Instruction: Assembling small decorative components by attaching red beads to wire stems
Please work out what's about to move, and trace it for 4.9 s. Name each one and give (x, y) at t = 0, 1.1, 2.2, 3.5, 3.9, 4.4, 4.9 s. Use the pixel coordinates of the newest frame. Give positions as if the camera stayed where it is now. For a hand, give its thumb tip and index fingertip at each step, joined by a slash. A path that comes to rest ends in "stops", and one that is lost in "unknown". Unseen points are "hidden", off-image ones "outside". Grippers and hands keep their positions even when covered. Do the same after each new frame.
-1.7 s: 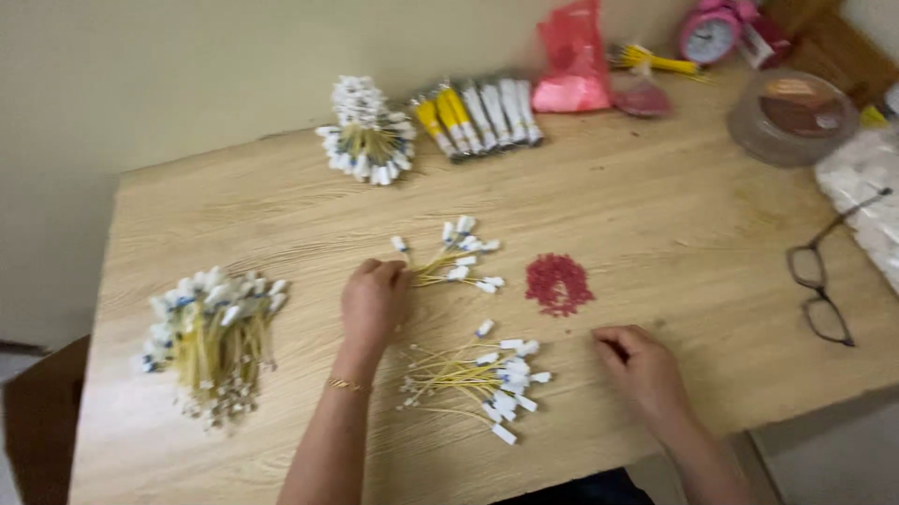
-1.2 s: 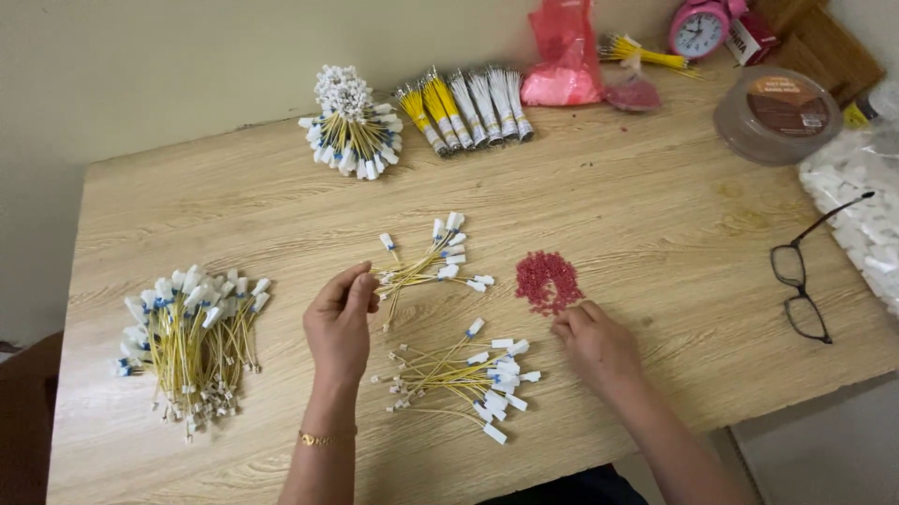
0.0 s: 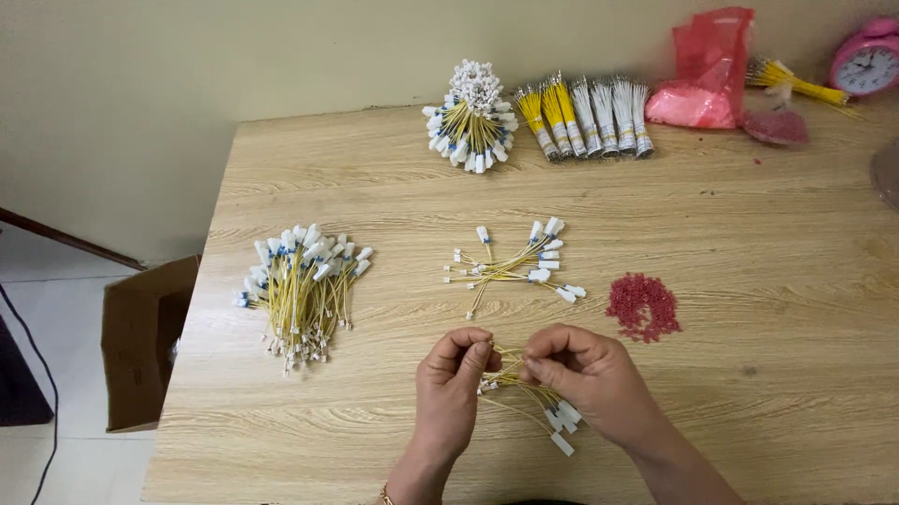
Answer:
yellow wire with white connector: hidden hidden hidden hidden (521, 256) (510, 275) (525, 323)
left hand: (485, 344)/(489, 340) (502, 369)/(490, 344) (499, 358)/(487, 332) (486, 270)/(488, 265) (482, 263)/(483, 252) (473, 326)/(468, 312) (474, 344)/(471, 328)
right hand: (529, 367)/(531, 360) (508, 370)/(511, 367) (516, 361)/(506, 357) (677, 349)/(666, 338) (655, 359)/(640, 334) (639, 355)/(641, 346) (653, 343)/(651, 339)

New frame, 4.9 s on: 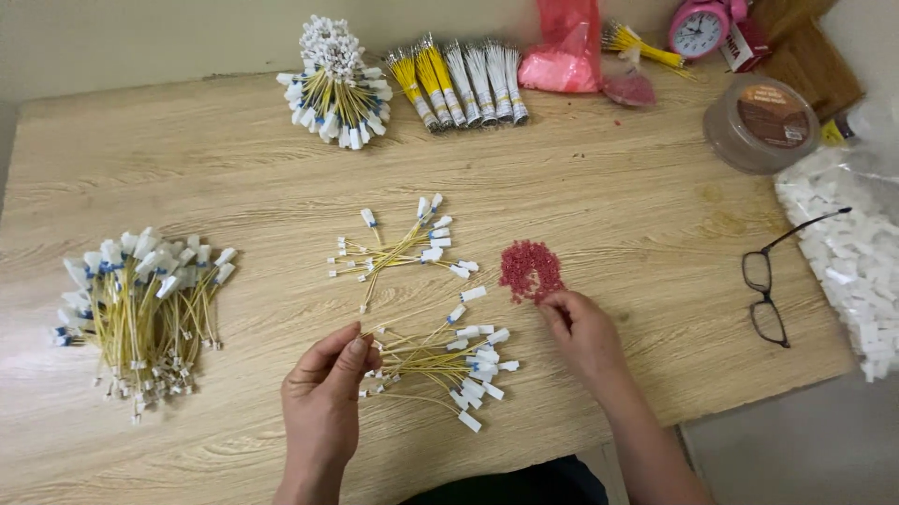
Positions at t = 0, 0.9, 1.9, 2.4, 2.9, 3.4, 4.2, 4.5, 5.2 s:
yellow wire with white connector: (417, 313) (432, 322) (399, 350) (394, 354) (397, 351) (392, 353) hidden hidden hidden
left hand: (363, 346)/(359, 328) (375, 350)/(375, 334) (384, 358)/(383, 349) (391, 364)/(374, 345) (398, 368)/(383, 346) (389, 373)/(373, 343) (362, 277)/(358, 269) (373, 263)/(369, 270) (377, 267)/(377, 262)
right hand: (544, 310)/(542, 306) (537, 310)/(537, 316) (409, 361)/(402, 350) (403, 362)/(396, 355) (403, 368)/(405, 365) (407, 368)/(393, 366) (458, 340)/(444, 328) (580, 323)/(573, 313) (553, 310)/(551, 305)

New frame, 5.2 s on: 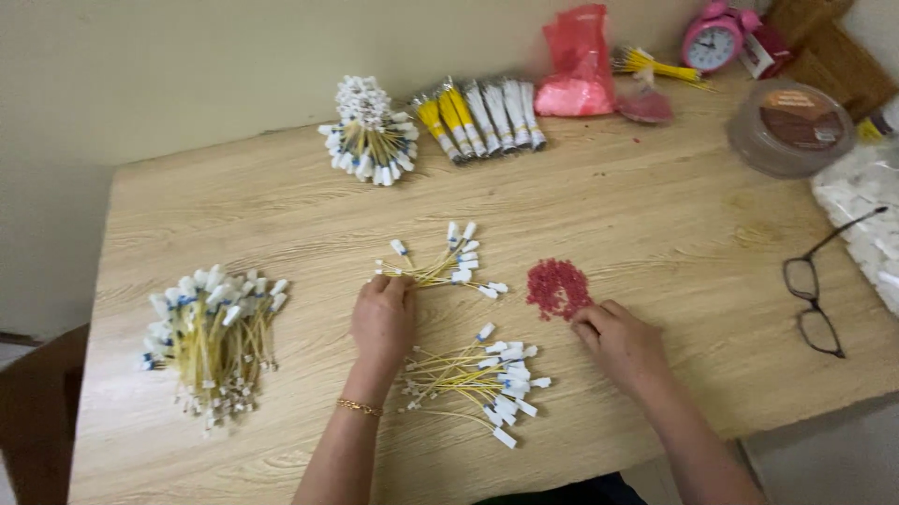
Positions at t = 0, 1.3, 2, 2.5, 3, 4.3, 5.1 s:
yellow wire with white connector: (433, 269) (430, 364) (426, 366) (427, 367) (432, 366) hidden hidden
left hand: (410, 290)/(409, 286) (415, 370)/(417, 357) (427, 383)/(418, 361) (430, 382)/(422, 358) (429, 390)/(419, 364) (398, 308)/(393, 306) (376, 305)/(377, 292)
right hand: (578, 324)/(577, 319) (443, 370)/(438, 358) (430, 384)/(425, 376) (433, 385)/(429, 381) (439, 386)/(428, 387) (564, 333)/(551, 326) (565, 322)/(564, 317)

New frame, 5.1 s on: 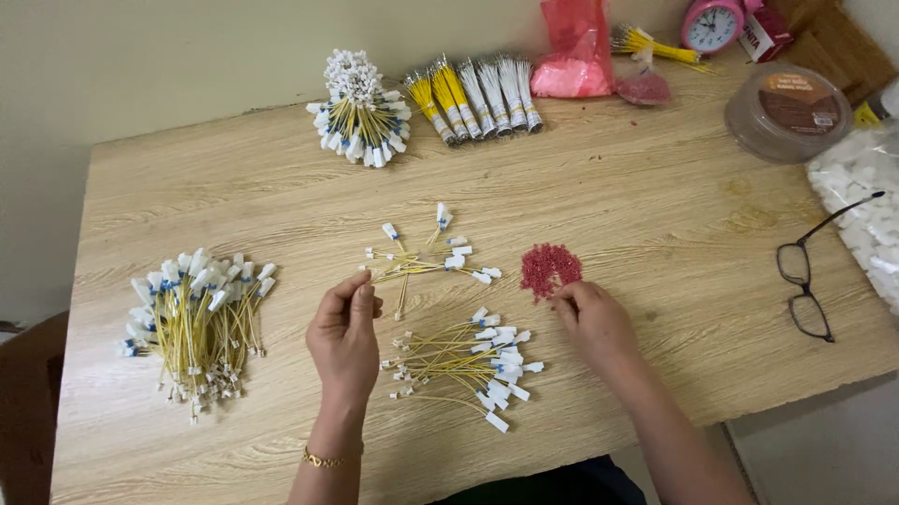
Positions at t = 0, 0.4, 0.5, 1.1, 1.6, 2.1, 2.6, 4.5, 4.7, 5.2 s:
yellow wire with white connector: (414, 269) (398, 271) (397, 266) (398, 321) (406, 351) (404, 356) (411, 356) hidden hidden hidden
left hand: (364, 288)/(365, 274) (339, 306)/(340, 297) (336, 310)/(337, 302) (367, 346)/(373, 340) (386, 357)/(376, 342) (403, 372)/(396, 351) (412, 371)/(407, 347) (366, 285)/(368, 277) (363, 259)/(363, 255) (374, 269)/(372, 268)
right hand: (557, 305)/(556, 300) (551, 310)/(554, 311) (543, 314)/(549, 315) (460, 362)/(455, 355) (414, 371)/(410, 364) (411, 373)/(402, 371) (414, 385)/(407, 376) (559, 315)/(561, 314) (553, 320)/(552, 314) (527, 320)/(520, 319)

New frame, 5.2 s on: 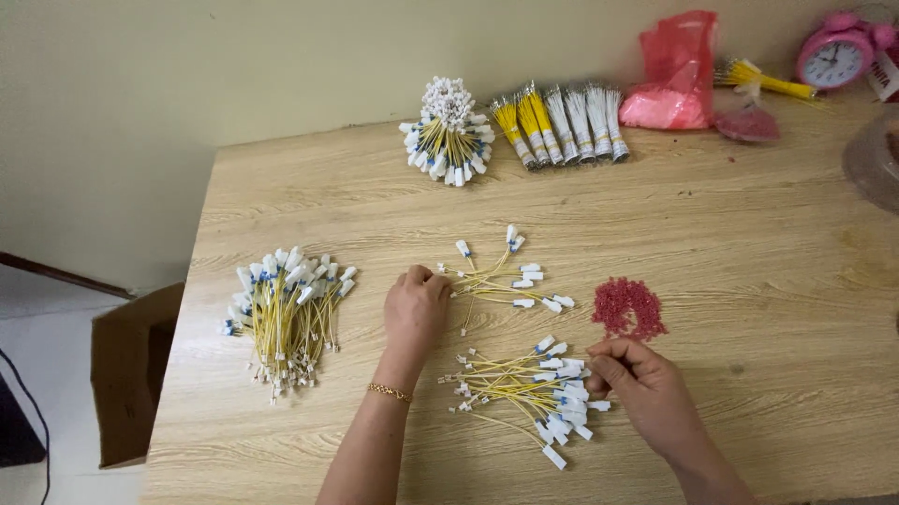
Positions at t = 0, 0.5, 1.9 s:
yellow wire with white connector: (489, 288) (483, 297) (499, 401)
left hand: (446, 287)/(444, 285) (436, 305)/(441, 297) (484, 379)/(476, 349)
right hand: (596, 360)/(588, 357) (558, 372)/(558, 363) (500, 391)/(492, 384)

